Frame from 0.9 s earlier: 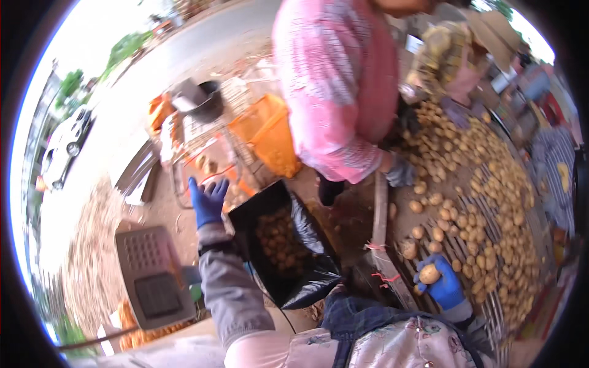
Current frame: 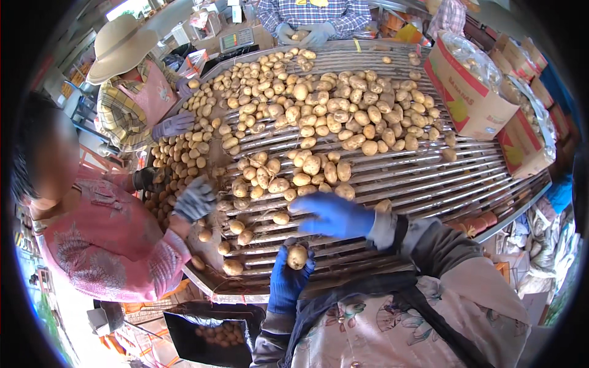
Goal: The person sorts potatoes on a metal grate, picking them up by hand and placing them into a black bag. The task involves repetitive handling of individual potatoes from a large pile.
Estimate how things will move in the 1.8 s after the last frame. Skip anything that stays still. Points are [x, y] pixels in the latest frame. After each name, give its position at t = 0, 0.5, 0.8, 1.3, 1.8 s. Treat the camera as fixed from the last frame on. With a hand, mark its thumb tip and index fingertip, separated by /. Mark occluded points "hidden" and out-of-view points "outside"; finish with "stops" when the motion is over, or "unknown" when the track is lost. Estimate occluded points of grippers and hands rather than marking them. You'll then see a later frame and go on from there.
round yellow potato: [296, 257] [329, 251] [322, 258] [311, 268] hidden
large oval potato: hidden [316, 160] [350, 193] [344, 191] [353, 197]
round brownish potato: hidden hidden [365, 240] [365, 240] [327, 244]
left hand: [278, 248]/[293, 241] [324, 255]/[323, 240] [318, 243]/[333, 236] [307, 256]/[311, 250] [330, 257]/[319, 242]
right hand: [304, 227]/[294, 208] [319, 169]/[313, 155] [349, 204]/[340, 188] [344, 205]/[339, 183] [357, 186]/[342, 191]

